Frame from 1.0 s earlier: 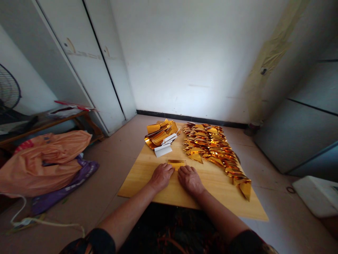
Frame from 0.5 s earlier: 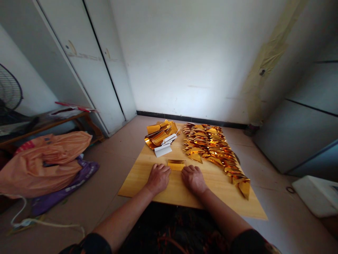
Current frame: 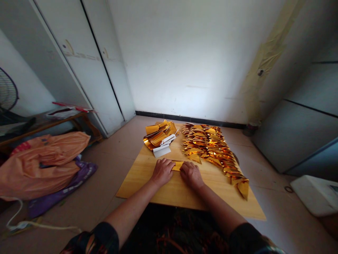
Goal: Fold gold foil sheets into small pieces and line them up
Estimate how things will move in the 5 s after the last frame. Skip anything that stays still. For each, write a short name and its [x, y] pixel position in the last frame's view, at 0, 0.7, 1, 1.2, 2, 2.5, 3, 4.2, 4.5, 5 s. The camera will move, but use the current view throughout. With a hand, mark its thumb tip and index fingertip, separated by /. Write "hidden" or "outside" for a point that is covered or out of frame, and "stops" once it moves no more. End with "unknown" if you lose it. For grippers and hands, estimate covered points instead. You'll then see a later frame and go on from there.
gold foil sheet with white backing: [177, 166] [177, 169] [176, 169] [177, 169] [175, 172] [176, 172] [175, 172] [173, 176] stops
left hand: [172, 170]/[175, 166] [172, 172]/[171, 174] [171, 172]/[172, 158] [172, 173]/[173, 160] [167, 180]/[172, 177] [172, 178]/[171, 179] [171, 173]/[171, 176] [169, 174]/[170, 174] [169, 174]/[170, 172] [169, 175]/[171, 170]
right hand: [182, 171]/[181, 170] [184, 172]/[185, 166] [182, 173]/[182, 165] [180, 172]/[181, 170] [182, 177]/[182, 179] [182, 169]/[181, 163] [179, 172]/[180, 165] [175, 175]/[177, 174] [178, 180]/[178, 179] [177, 183]/[173, 177]

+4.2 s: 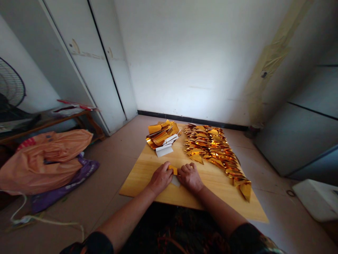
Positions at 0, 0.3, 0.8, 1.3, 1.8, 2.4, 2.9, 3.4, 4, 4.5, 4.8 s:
gold foil sheet with white backing: [175, 175] [176, 176] [175, 175] [175, 176] [177, 176] [175, 175] [175, 175] [180, 168] stops
left hand: [171, 173]/[172, 173] [171, 173]/[172, 172] [171, 174]/[173, 169] [170, 172]/[174, 168] [170, 173]/[175, 169] [169, 174]/[173, 170] [169, 174]/[173, 170] [175, 169]/[176, 163] [178, 174]/[180, 170] [178, 171]/[179, 172] [177, 171]/[179, 172]
right hand: [177, 174]/[179, 174] [180, 180]/[180, 178] [179, 182]/[175, 176] [179, 182]/[175, 175] [184, 184]/[179, 178] [178, 173]/[173, 168] [182, 178]/[177, 173] [185, 178]/[182, 172] [183, 173]/[182, 173] [185, 172]/[183, 173] [184, 167]/[184, 170]

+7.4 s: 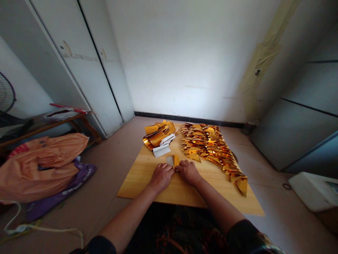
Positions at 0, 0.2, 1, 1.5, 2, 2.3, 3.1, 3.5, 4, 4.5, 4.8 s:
left hand: [172, 173]/[175, 173] [172, 173]/[176, 173] [173, 176]/[177, 171] [170, 172]/[172, 172] [172, 171]/[173, 170] [172, 169]/[173, 171] [166, 175]/[171, 172] stops

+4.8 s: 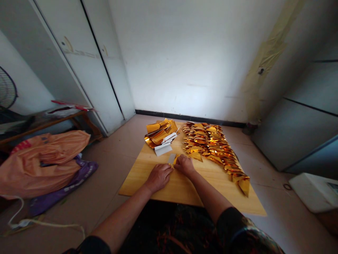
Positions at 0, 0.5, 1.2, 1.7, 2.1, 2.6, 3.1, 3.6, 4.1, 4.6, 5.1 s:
left hand: [169, 174]/[174, 170] [170, 174]/[174, 171] [172, 172]/[173, 172] [168, 163]/[165, 167] [168, 164]/[168, 168] [170, 169]/[169, 169] [169, 173]/[170, 171] [169, 173]/[170, 172] [169, 173]/[173, 168] [173, 174]/[173, 171] [170, 168]/[171, 168]
right hand: [176, 164]/[177, 165] [177, 165]/[176, 164] [174, 164]/[176, 162] [176, 169]/[174, 171] [175, 172]/[174, 173] [175, 167]/[176, 169] [178, 165]/[178, 167] [176, 164]/[177, 165] [176, 164]/[177, 164] [178, 164]/[177, 163] [177, 172]/[176, 174]

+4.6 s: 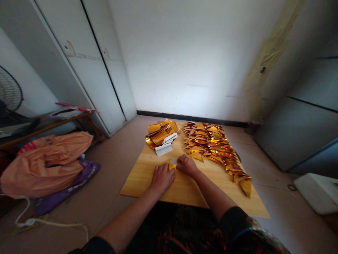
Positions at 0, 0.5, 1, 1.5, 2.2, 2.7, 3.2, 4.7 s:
left hand: [174, 175]/[174, 172] [171, 168]/[172, 168] [171, 169]/[173, 170] [172, 171]/[173, 170] [171, 171]/[172, 170] [173, 171]/[175, 169] [173, 172]/[175, 171] [171, 170]/[175, 168]
right hand: [179, 165]/[178, 163] [178, 172]/[177, 174] [179, 175]/[177, 172] [177, 170]/[174, 173] [176, 168]/[176, 169] [175, 168]/[177, 168] [186, 165]/[182, 164] [179, 170]/[179, 172]

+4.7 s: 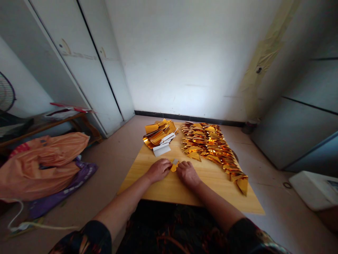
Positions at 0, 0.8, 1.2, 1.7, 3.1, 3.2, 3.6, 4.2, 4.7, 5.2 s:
left hand: [168, 170]/[173, 168] [171, 170]/[171, 169] [170, 167]/[171, 167] [167, 167]/[170, 164] [166, 161]/[170, 158] [166, 161]/[170, 159] [166, 162]/[171, 160] [170, 163]/[171, 165] [168, 165]/[170, 167] [166, 167]/[169, 166]
right hand: [177, 170]/[177, 172] [175, 172]/[174, 170] [175, 170]/[174, 169] [177, 165]/[175, 165] [177, 160]/[177, 163] [177, 160]/[177, 162] [177, 160]/[179, 161] [179, 161]/[178, 162] [179, 161]/[177, 163] [170, 162]/[177, 160]

